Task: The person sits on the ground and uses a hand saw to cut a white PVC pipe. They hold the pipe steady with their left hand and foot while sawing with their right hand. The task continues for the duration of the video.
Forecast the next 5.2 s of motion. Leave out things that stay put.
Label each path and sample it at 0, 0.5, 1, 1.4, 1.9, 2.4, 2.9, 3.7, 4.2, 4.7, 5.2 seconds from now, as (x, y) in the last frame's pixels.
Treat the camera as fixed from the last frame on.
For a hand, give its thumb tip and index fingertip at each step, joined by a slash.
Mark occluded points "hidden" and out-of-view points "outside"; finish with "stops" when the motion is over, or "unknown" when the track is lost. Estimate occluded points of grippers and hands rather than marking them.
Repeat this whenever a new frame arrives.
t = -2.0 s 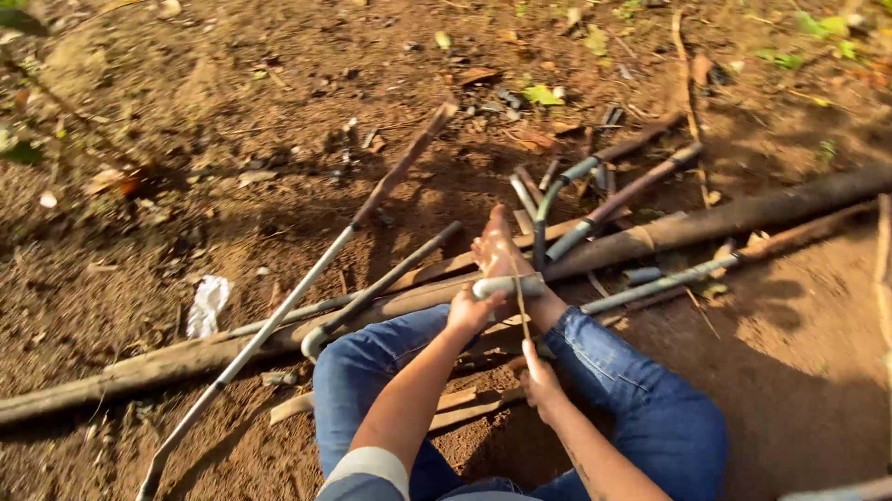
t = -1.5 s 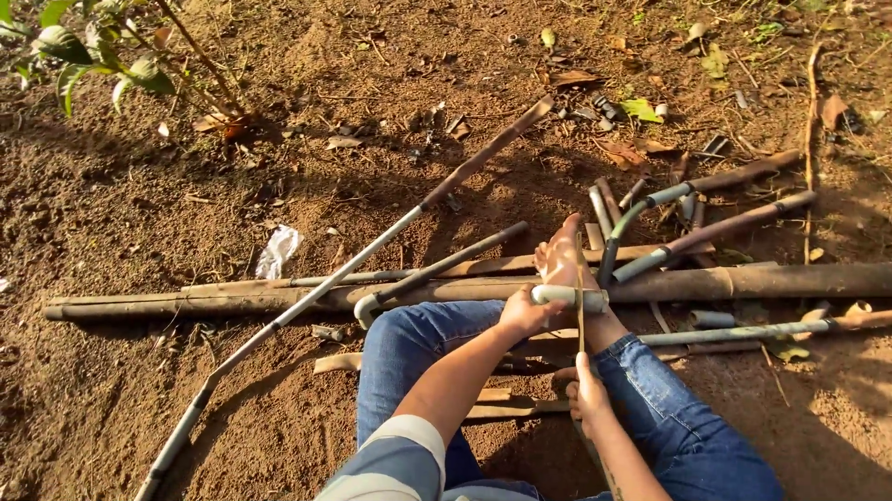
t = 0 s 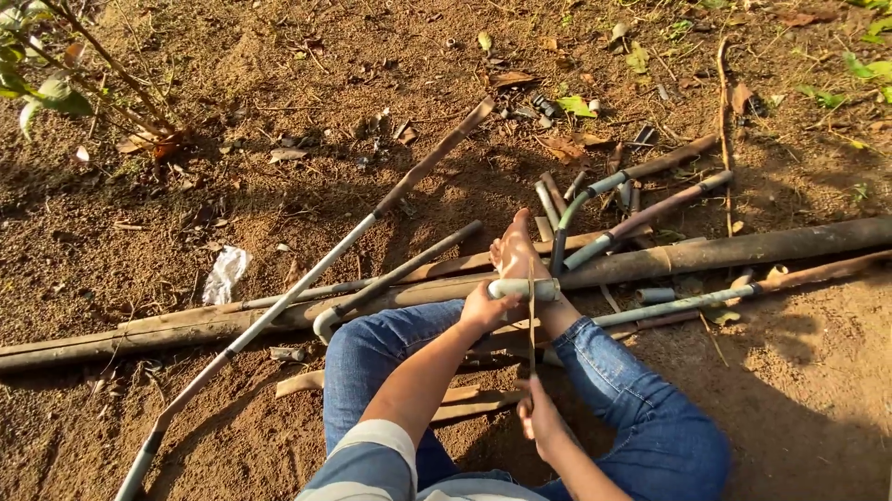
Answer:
hand saw with thin blade: (532, 348) (528, 355) (527, 353) (529, 317) (534, 320) (534, 334) (534, 341) (533, 321) (534, 316) (535, 326) (531, 328)
right hand: (536, 379)/(511, 385) (537, 382)/(515, 395) (536, 380)/(513, 398) (537, 339)/(520, 360) (542, 341)/(522, 363) (541, 359)/(520, 379) (541, 368)/(520, 391) (541, 343)/(520, 365) (543, 338)/(522, 361) (542, 349)/(523, 371) (539, 350)/(520, 377)

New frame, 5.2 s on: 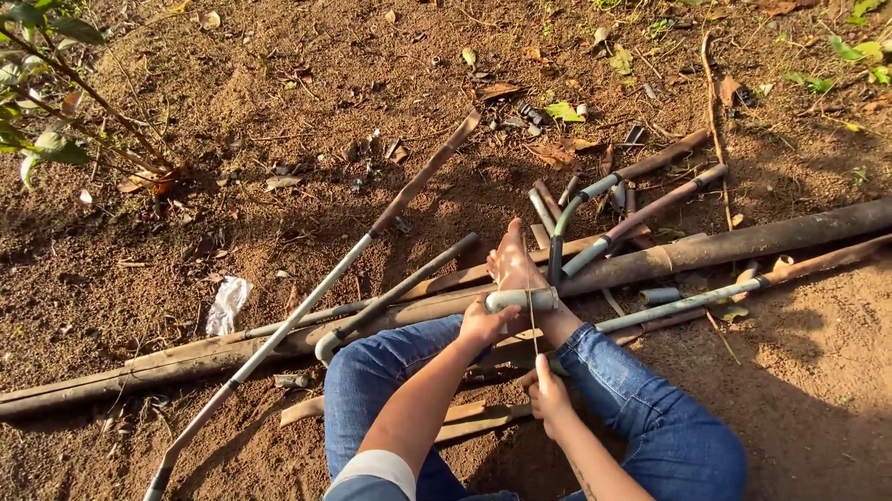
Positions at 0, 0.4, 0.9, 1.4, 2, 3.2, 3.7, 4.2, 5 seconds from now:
hand saw with thin blade: (534, 334) (534, 361) (536, 349) (533, 340) (535, 342) (538, 354) (535, 335) (533, 327) (540, 366)
right hand: (543, 357)/(526, 384) (544, 390)/(526, 417) (545, 374)/(527, 400) (542, 366)/(526, 390) (545, 370)/(525, 394) (548, 381)/(529, 407) (543, 361)/(526, 387) (542, 348)/(524, 375) (552, 394)/(530, 422)

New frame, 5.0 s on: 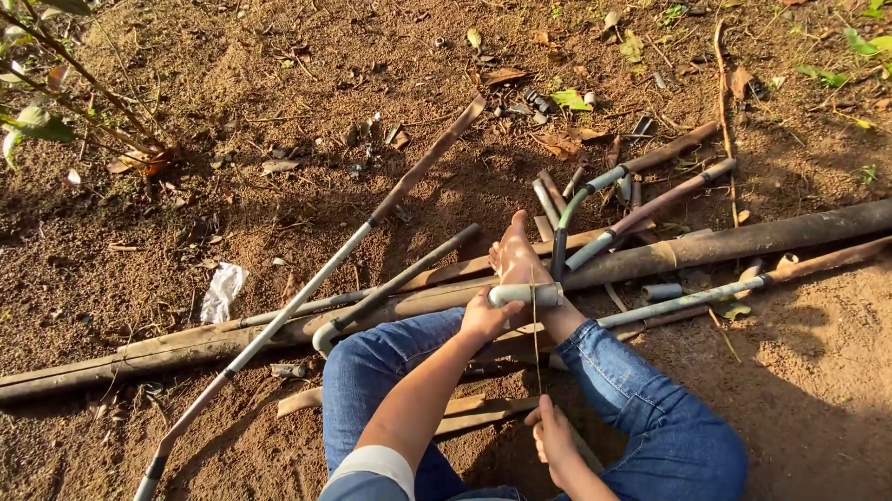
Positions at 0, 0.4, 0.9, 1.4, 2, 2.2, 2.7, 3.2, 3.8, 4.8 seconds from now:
hand saw with thin blade: (538, 363) (534, 327) (534, 322) (537, 329) (536, 322) (537, 344) (534, 331) (534, 320) (534, 321) (536, 329)
right hand: (549, 392)/(526, 418) (543, 349)/(522, 375) (544, 346)/(525, 372) (546, 354)/(527, 379) (547, 348)/(527, 374) (547, 372)/(525, 399) (544, 355)/(524, 382) (543, 344)/(522, 371) (543, 344)/(523, 371) (545, 353)/(525, 378)

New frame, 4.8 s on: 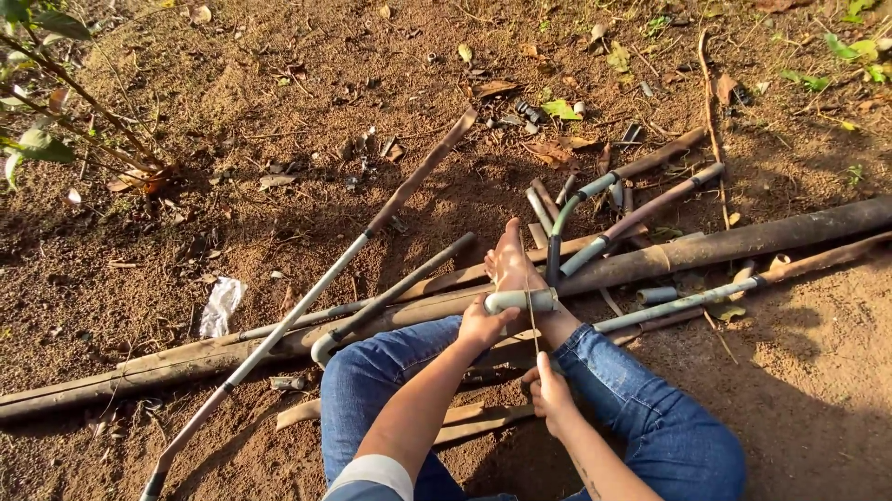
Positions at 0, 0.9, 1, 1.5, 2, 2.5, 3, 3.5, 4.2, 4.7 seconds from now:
hand saw with thin blade: (534, 331) (532, 349) (532, 354) (532, 356) (535, 345) (534, 330) (534, 320) stops
right hand: (543, 356)/(525, 381) (541, 376)/(523, 403) (541, 381)/(523, 407) (540, 383)/(523, 408) (543, 372)/(526, 398) (545, 353)/(529, 380) (546, 343)/(527, 370) stops

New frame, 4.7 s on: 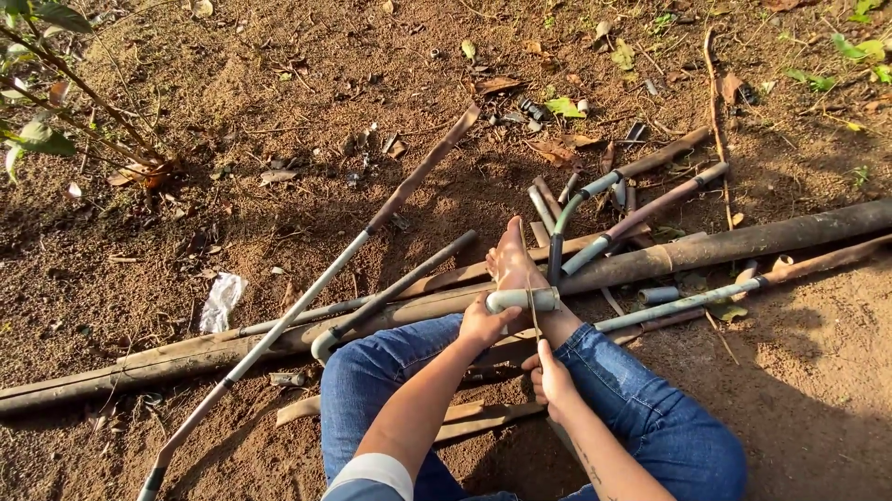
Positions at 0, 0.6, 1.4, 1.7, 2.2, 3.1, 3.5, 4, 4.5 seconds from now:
hand saw with thin blade: (535, 323) (536, 323) (535, 347) (536, 337) (537, 349) (533, 341) (535, 325) (533, 327) (537, 342)
right hand: (546, 344)/(525, 371) (547, 344)/(527, 372) (544, 374)/(522, 399) (546, 361)/(526, 388) (546, 379)/(525, 405) (543, 368)/(525, 395) (544, 348)/(524, 376) (544, 350)/(524, 377) (546, 371)/(523, 396)

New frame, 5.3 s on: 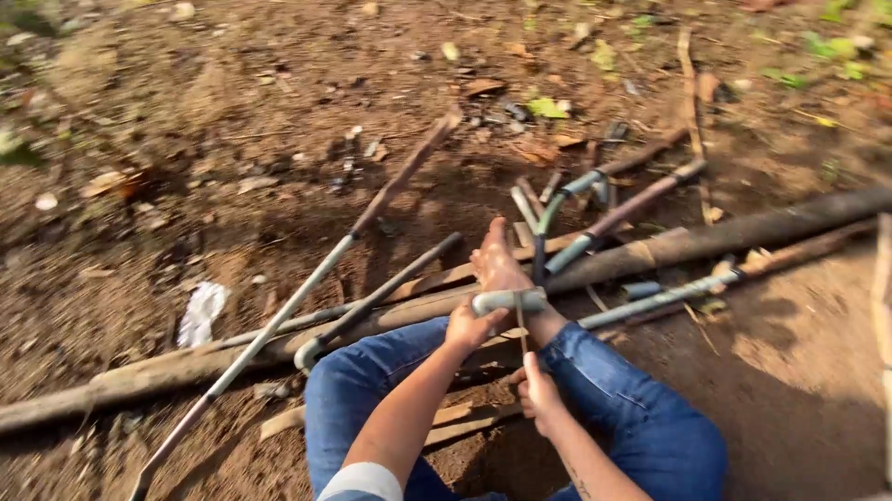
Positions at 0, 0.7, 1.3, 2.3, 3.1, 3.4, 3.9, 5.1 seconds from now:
left hand: (502, 314)/(481, 297) (510, 304)/(491, 295) (511, 306)/(493, 298) (508, 307)/(490, 299) (509, 306)/(490, 298) (508, 304)/(489, 298) (510, 304)/(491, 296) (517, 307)/(499, 301)
right hand: (530, 366)/(514, 382) (536, 372)/(515, 400) (532, 377)/(512, 405) (533, 369)/(513, 395) (532, 364)/(512, 393) (532, 356)/(512, 385) (536, 346)/(517, 374) (543, 361)/(523, 388)

